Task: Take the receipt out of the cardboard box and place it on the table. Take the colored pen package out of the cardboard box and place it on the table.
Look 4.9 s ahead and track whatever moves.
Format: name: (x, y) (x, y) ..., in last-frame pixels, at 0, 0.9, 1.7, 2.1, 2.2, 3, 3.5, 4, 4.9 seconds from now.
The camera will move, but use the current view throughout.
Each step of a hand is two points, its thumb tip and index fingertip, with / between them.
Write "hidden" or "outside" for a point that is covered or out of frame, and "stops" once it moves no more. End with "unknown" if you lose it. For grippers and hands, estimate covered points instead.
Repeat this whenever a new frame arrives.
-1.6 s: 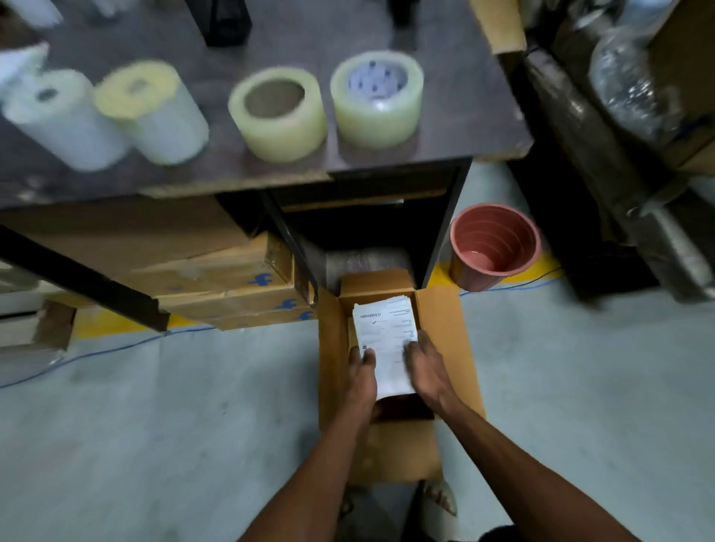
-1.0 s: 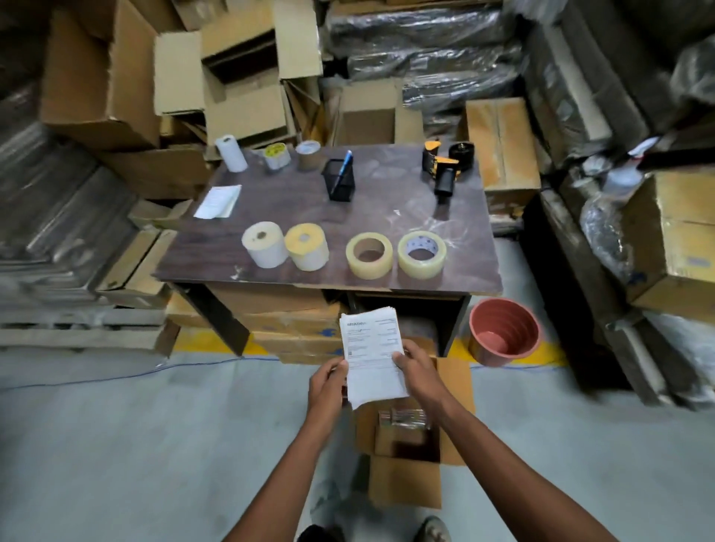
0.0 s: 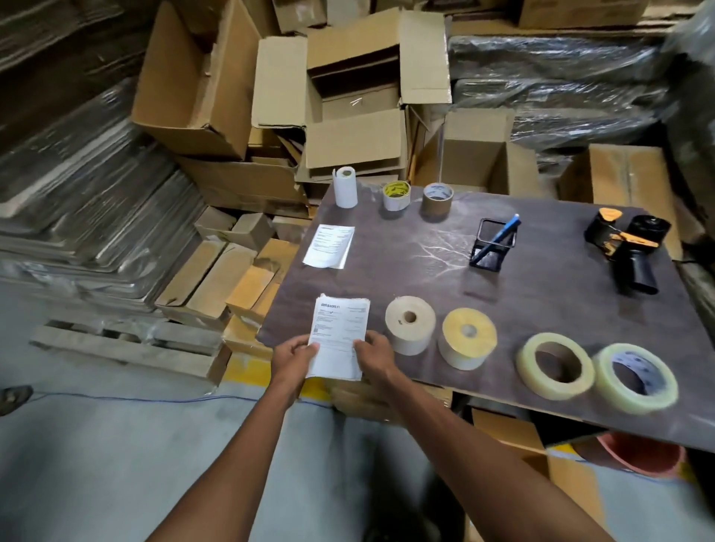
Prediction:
stack of white printed receipts: (337, 338) (337, 317) (329, 318) stops
colored pen package with orange top: (493, 516) (493, 516) (493, 516) (493, 516) (493, 516) (493, 516) (489, 512) (496, 500) (523, 505)
left hand: (315, 348)/(316, 340) (302, 329)/(305, 322) (423, 473)/(432, 479) outside outside (492, 519)/(487, 515) (478, 515)/(475, 489) (484, 530)/(473, 494) (497, 519)/(490, 516)
right hand: (355, 345)/(351, 340) (357, 343)/(351, 333) (468, 480)/(459, 469) outside outside (519, 534)/(517, 525) (496, 517)/(495, 497) (503, 503)/(503, 490) (527, 506)/(534, 501)

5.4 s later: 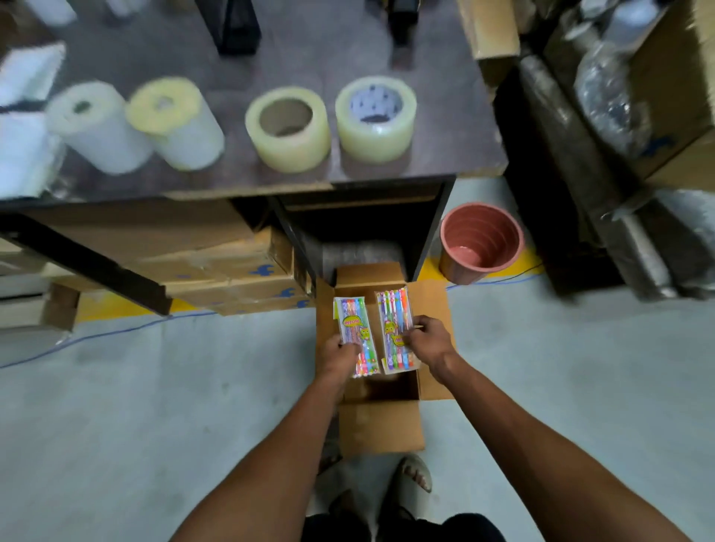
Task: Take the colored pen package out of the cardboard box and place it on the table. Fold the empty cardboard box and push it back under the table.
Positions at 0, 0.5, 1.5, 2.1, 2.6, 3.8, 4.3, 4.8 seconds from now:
colored pen package with green edge: (356, 335) (347, 296) outside (278, 42) (265, 12) outside hidden hidden
colored pen package with orange top: (395, 330) (444, 278) outside (334, 18) (330, 10) outside hidden hidden
small brown cardboard box: (378, 349) (378, 349) (378, 349) (378, 349) (378, 349) (378, 349) (378, 349) (377, 333)
left hand: (358, 346)/(360, 340) (347, 311)/(345, 299) (263, 7)/outside (276, 53)/(277, 54) (271, 12)/(271, 36) (332, 346)/(342, 344) (360, 439)/(353, 422) (364, 459)/(349, 434)
right hand: (409, 333)/(404, 328) (460, 293)/(450, 282) outside (349, 29)/(348, 36) (351, 12)/(362, 24) (429, 327)/(418, 322) (416, 428)/(413, 415) (417, 442)/(419, 435)

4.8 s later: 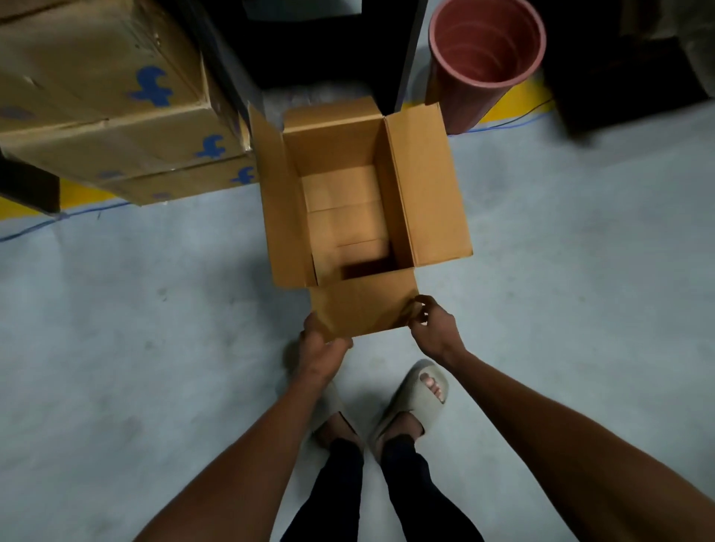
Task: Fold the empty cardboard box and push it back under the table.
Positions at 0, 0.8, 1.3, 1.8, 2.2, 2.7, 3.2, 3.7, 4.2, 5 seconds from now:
small brown cardboard box: (351, 203) (350, 198) (346, 208) (350, 217) (349, 219) (346, 224) (362, 248) (367, 248) (359, 250) (364, 243)
left hand: (352, 342)/(330, 318) (371, 328)/(341, 276) (355, 309)/(340, 265) (366, 289)/(355, 266) (340, 148)/(319, 108) (324, 141)/(298, 119) (320, 149)/(303, 142) (334, 206)/(330, 170) (339, 248)/(334, 203) (325, 265)/(295, 219)
right hand: (416, 314)/(416, 308) (404, 297)/(422, 243) (386, 301)/(384, 248) (386, 285)/(380, 255) (374, 219)/(373, 213) (377, 236)/(378, 222) (384, 279)/(381, 257) (386, 292)/(383, 277) (384, 302)/(389, 287) (456, 252)/(477, 227)

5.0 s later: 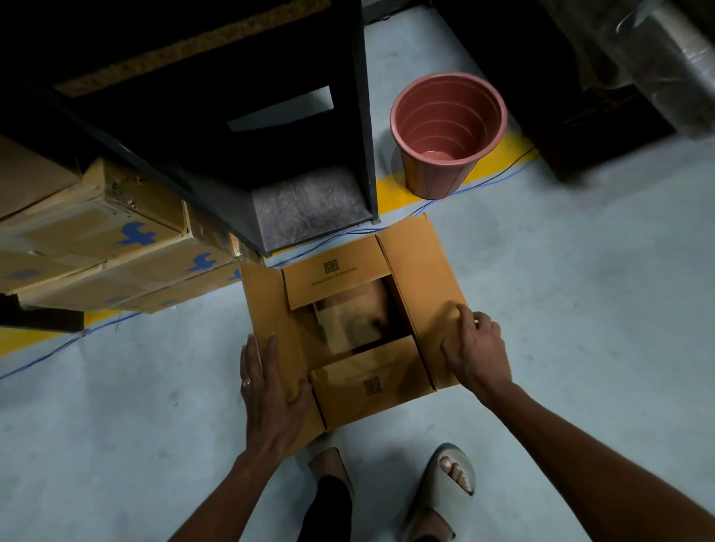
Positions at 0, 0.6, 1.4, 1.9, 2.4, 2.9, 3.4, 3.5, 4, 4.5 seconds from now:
small brown cardboard box: (355, 330) (345, 330) (351, 330) (348, 330) (339, 334) (308, 256) (305, 230) (309, 237) (306, 226) (291, 201)
left hand: (305, 379)/(270, 337) (317, 371)/(295, 335) (345, 384)/(346, 353) (343, 360)/(306, 334) (329, 361)/(294, 332) (301, 288)/(261, 252) (327, 288)/(287, 236) (332, 318)/(300, 247) (323, 310)/(300, 241) (289, 251)/(281, 206)
right hand: (444, 342)/(464, 310) (413, 383)/(405, 325) (387, 368)/(388, 337) (376, 355)/(401, 313) (359, 361)/(386, 312) (336, 281)/(361, 227) (328, 296)/(341, 217) (350, 315)/(345, 231) (363, 288)/(336, 235) (334, 221)/(309, 194)

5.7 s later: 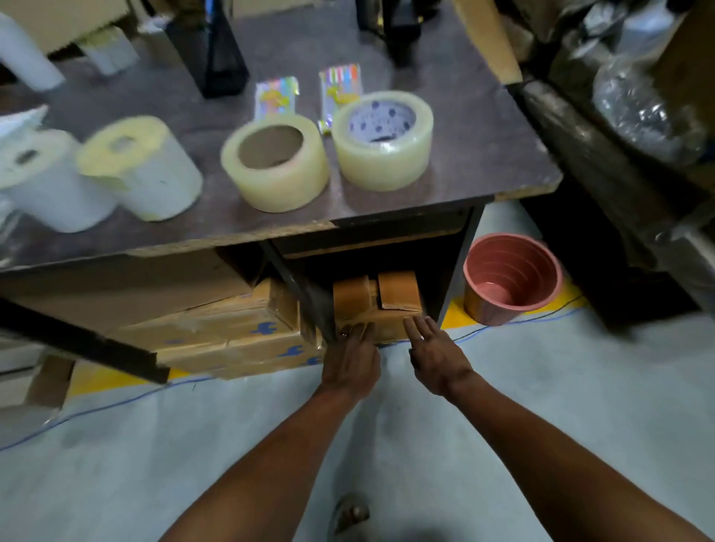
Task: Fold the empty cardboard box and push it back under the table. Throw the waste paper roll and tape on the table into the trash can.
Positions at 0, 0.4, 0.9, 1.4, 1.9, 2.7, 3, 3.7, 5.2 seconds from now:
slim white paper roll: (25, 56) (25, 56) (25, 56) (25, 56) (25, 56) (25, 56) (15, 62) (50, 72) outside
thin tape roll with yellow core: (109, 50) (109, 50) (109, 50) (109, 50) (109, 50) (109, 50) (109, 50) (88, 51) outside
left hand: (374, 354)/(371, 330) (327, 394)/(326, 346) outside/(62, 338) outside outside outside outside outside outside
right hand: (413, 352)/(411, 320) (369, 374)/(377, 317) (146, 377)/(210, 286) outside/(8, 165) outside outside/(17, 4) (28, 34)/(46, 11) (56, 31)/(42, 28) outside

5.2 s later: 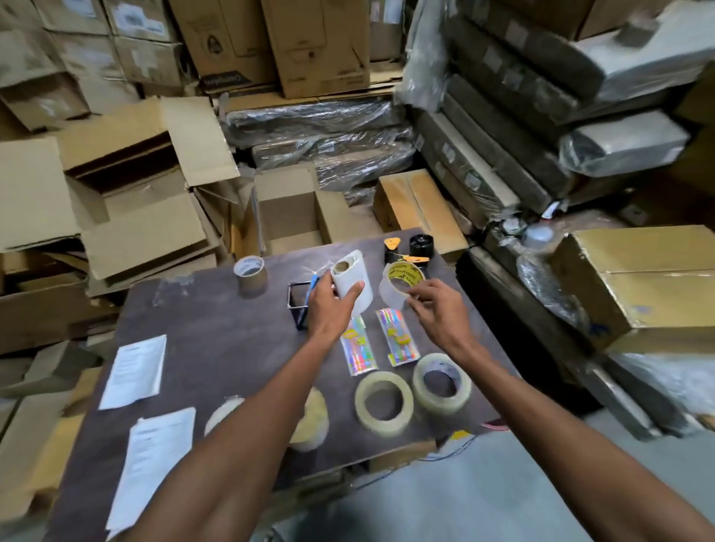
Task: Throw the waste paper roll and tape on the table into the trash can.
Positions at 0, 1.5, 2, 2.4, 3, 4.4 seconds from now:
slim white paper roll: (352, 278) (535, 321) (507, 378) (488, 393) (495, 393) (495, 393)
thin tape roll with yellow core: (401, 284) (547, 336) (524, 387) (504, 408) (492, 418) (492, 418)
left hand: (367, 285)/(353, 278) (565, 315)/(541, 312) (529, 371)/(509, 372) (506, 388)/(491, 386) (514, 395)/(507, 393) (499, 314)/(496, 309)
right hand: (415, 302)/(411, 295) (585, 331)/(577, 327) (552, 377)/(548, 377) (528, 394)/(523, 393) (536, 393)/(525, 389) (523, 298)/(509, 293)

